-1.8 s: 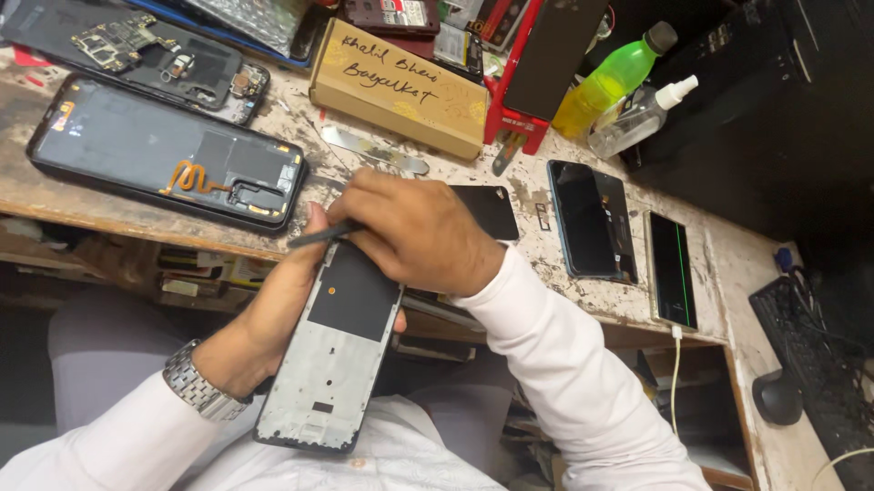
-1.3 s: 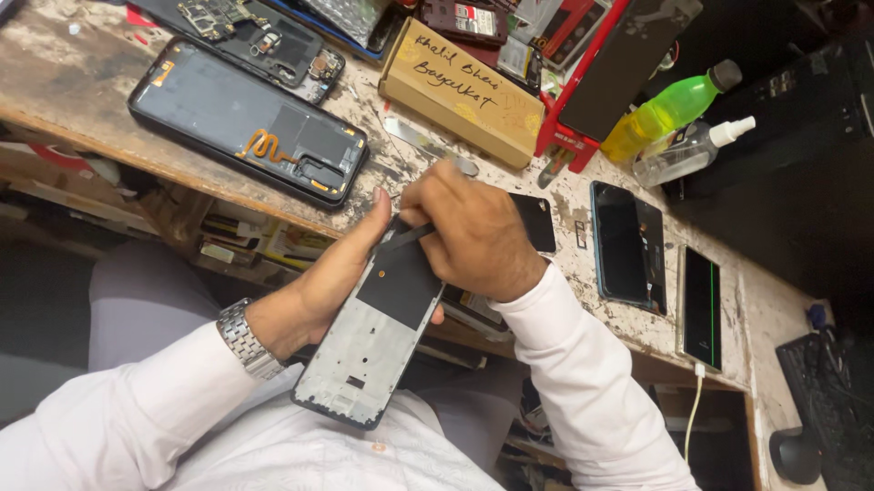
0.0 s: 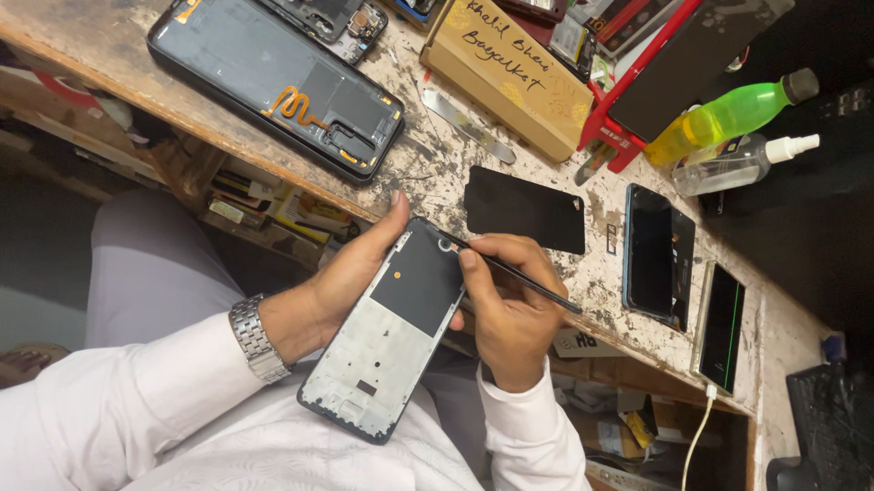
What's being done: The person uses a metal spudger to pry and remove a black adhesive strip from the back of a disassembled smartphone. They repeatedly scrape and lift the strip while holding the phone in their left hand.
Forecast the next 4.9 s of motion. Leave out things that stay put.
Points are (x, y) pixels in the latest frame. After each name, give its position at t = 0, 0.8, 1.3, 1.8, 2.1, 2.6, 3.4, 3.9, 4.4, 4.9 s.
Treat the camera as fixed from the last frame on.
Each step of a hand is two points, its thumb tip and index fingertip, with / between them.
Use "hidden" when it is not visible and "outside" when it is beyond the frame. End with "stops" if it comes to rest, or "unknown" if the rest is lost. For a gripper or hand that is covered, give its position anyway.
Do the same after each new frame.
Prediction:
silver and black smartphone frame: (389, 327) (386, 326) (384, 326) (376, 329) (376, 329) (376, 328) (389, 336) (416, 323) (422, 313) (399, 342)
black metal tweezers (spudger): (509, 271) (485, 271) (492, 269) (491, 266) (485, 277) (488, 288) (446, 366) (473, 393) (490, 372) (558, 296)
left hand: (397, 196)/(457, 264) (398, 194)/(451, 265) (398, 194)/(457, 271) (398, 197)/(454, 271) (402, 197)/(447, 268) (405, 198)/(437, 268) (417, 200)/(450, 271) (448, 190)/(494, 247) (452, 179)/(493, 248) (475, 209)/(490, 326)
right hand: (467, 255)/(476, 246) (448, 250)/(455, 241) (449, 252)/(457, 243) (449, 257)/(454, 250) (438, 272)/(441, 264) (433, 278)/(435, 272) (416, 340)/(417, 339) (425, 360)/(433, 354) (431, 354)/(431, 351) (520, 266)/(527, 251)

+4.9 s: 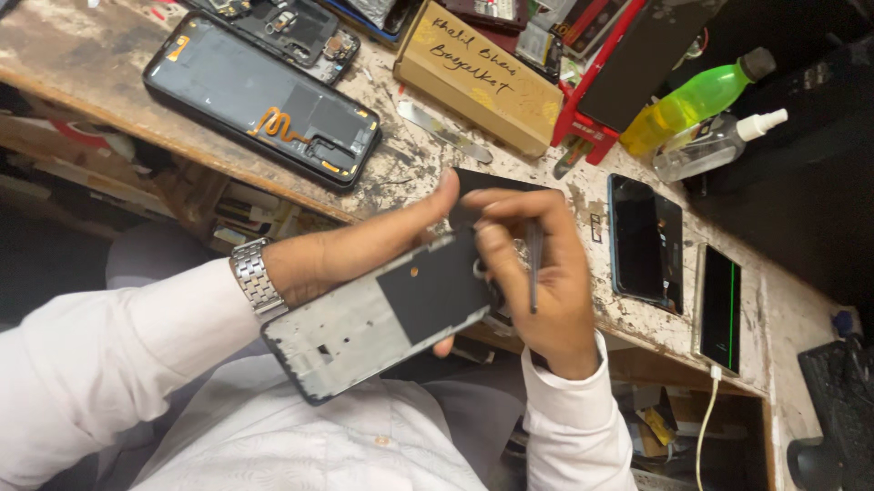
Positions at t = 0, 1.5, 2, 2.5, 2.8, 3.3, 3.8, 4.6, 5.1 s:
silver and black smartphone frame: (385, 314) hidden hidden (408, 194) (427, 247) (428, 206) hidden (441, 204) (422, 207)
black metal tweezers (spudger): (533, 256) hidden hidden (475, 199) (494, 208) (516, 164) (515, 168) (515, 174) (603, 238)
right hand: (494, 232)/(498, 217) (451, 176)/(465, 179) unknown

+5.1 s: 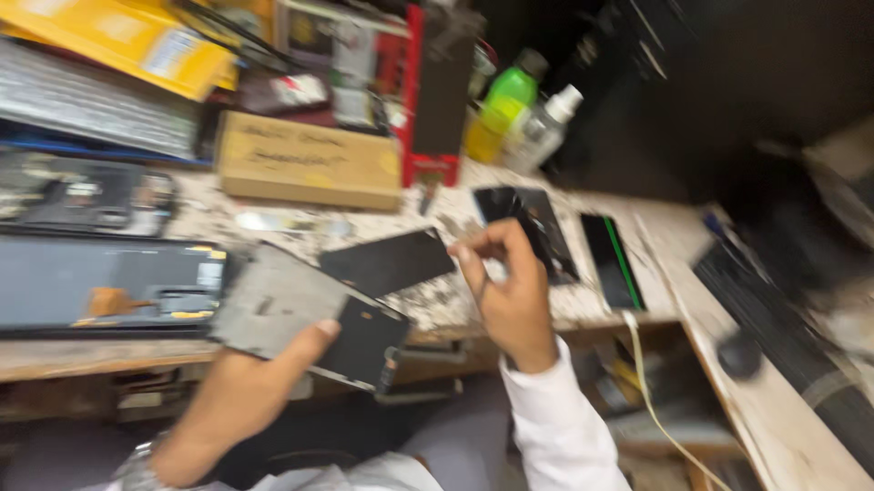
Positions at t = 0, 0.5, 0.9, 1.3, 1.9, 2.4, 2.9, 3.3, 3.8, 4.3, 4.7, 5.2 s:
silver and black smartphone frame: (314, 318) (352, 314) (317, 300) (317, 300) (326, 308) (329, 306) (344, 304) (341, 302) (346, 302) (338, 300) (335, 296) (336, 291)
black metal tweezers (spudger): (486, 277) (181, 208) (379, 245) (366, 244) (357, 232) (341, 230) (365, 225) (369, 245) (388, 256) (384, 237) (358, 218) (357, 205)
left hand: (324, 329)/(324, 317) (352, 321)/(351, 285) (320, 313)/(325, 280) (324, 312)/(329, 289) (334, 319)/(338, 291) (338, 320)/(333, 287) (350, 314)/(354, 283) (351, 308)/(347, 268) (355, 316)/(356, 293) (350, 312)/(350, 280) (344, 306)/(344, 273) (346, 304)/(347, 268)
right hand: (453, 251)/(463, 246) (132, 223)/(138, 192) (337, 248)/(347, 230) (333, 259)/(352, 244) (308, 244)/(339, 236) (299, 238)/(329, 233) (322, 236)/(346, 227) (346, 249)/(352, 235) (359, 240)/(358, 231) (347, 251)/(366, 237) (313, 232)/(340, 217) (308, 217)/(338, 204)

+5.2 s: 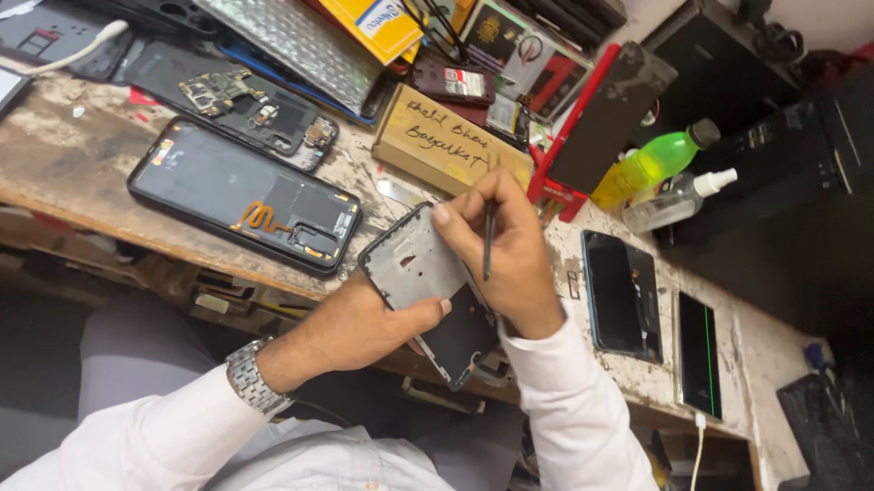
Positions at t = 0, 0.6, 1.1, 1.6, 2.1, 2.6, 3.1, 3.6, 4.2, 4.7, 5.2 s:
silver and black smartphone frame: (432, 291) (428, 289) (424, 296) (424, 292) (427, 295) (424, 297) (424, 297) (424, 297) (417, 301) (418, 298) (416, 287)
black metal tweezers (spudger): (489, 221) (441, 213) (439, 213) (478, 241) (477, 230) (475, 227) (478, 214) (439, 219) (454, 235) (537, 278) (541, 318)
left hand: (439, 308)/(446, 273) (433, 307)/(438, 284) (432, 307)/(442, 270) (429, 308)/(436, 289) (432, 308)/(442, 277) (432, 310)/(443, 281) (430, 310)/(442, 286) (431, 310)/(442, 284) (427, 314)/(437, 291) (423, 313)/(436, 297) (427, 310)/(434, 278)
right hand: (439, 215)/(471, 213) (437, 210)/(431, 194) (432, 226)/(425, 208) (465, 212)/(481, 210) (436, 229)/(464, 217) (435, 230)/(462, 215) (431, 204)/(459, 206) (434, 226)/(430, 212) (436, 222)/(446, 221) (508, 247)/(534, 249) (498, 311)/(527, 306)

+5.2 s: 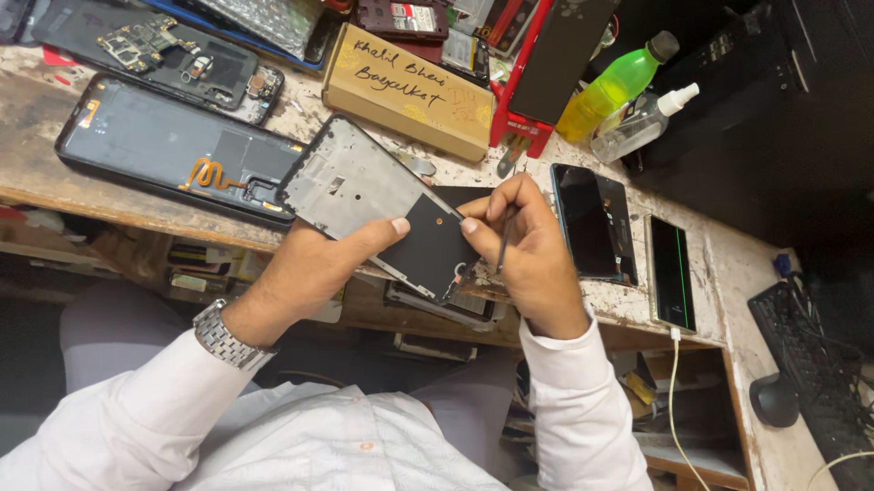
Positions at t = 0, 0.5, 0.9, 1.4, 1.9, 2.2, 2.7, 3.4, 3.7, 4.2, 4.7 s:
silver and black smartphone frame: (382, 209) (391, 219) (402, 243) (362, 238) (357, 245) (360, 242) (353, 237) stops
black metal tweezers (spudger): (507, 225) (494, 209) (465, 163) (458, 157) (459, 144) (463, 147) (481, 172) (441, 175) stops
left hand: (395, 228)/(399, 199) (405, 239)/(408, 204) (404, 258)/(416, 225) (338, 149)/(418, 179) (325, 125)/(424, 185) (328, 126)/(422, 183) (315, 111)/(424, 130) (333, 114)/(427, 137) (338, 115)/(424, 166) (337, 118)/(422, 170) (339, 119)/(423, 176)
right hand: (465, 224)/(493, 215) (446, 208)/(480, 194) (423, 165)/(453, 151) (418, 152)/(448, 141) (405, 147)/(450, 134) (416, 150)/(450, 131) (462, 140)/(453, 105) (406, 158)/(405, 141) stops

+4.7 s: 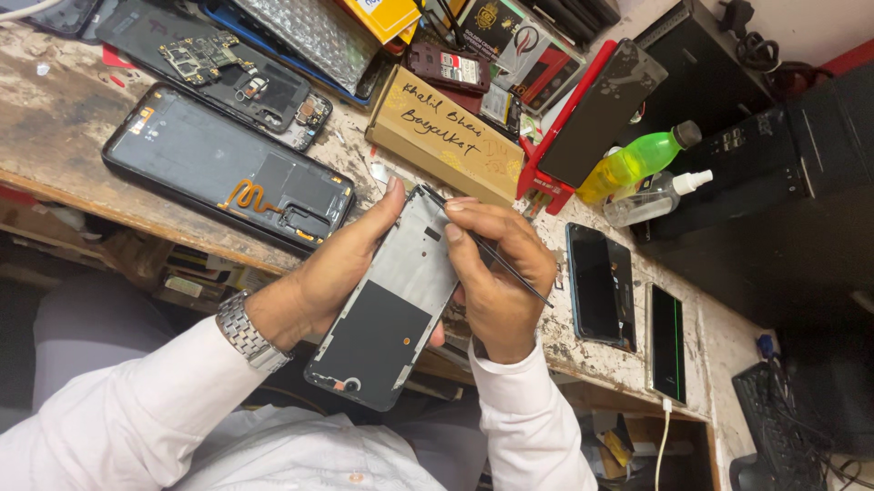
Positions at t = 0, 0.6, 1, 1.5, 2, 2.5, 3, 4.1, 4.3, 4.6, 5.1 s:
silver and black smartphone frame: (391, 295) (383, 297) (386, 298) (389, 300) (385, 315) (367, 322) (406, 299) (418, 324) (412, 323) (408, 319) (404, 316)
black metal tweezers (spudger): (489, 248) (489, 261) (475, 281) (492, 284) (417, 324) (393, 317) (417, 343) (570, 230) (589, 216) (592, 185) (591, 160)
left hand: (392, 181)/(463, 245) (382, 175)/(471, 219) (382, 179)/(472, 218) (386, 177)/(482, 212) (378, 183)/(455, 222) (371, 206)/(407, 221) (390, 203)/(428, 220) (401, 204)/(477, 234) (391, 205)/(470, 232) (386, 201)/(467, 229) (383, 201)/(464, 223)
right hand: (452, 231)/(453, 214) (443, 241)/(444, 225) (440, 257)/(437, 244) (444, 268)/(446, 253) (391, 309)/(389, 279) (362, 326)/(378, 296) (407, 322)/(413, 288) (505, 271)/(533, 258) (573, 174)/(624, 173) (557, 152)/(623, 155) (560, 131)/(625, 139)

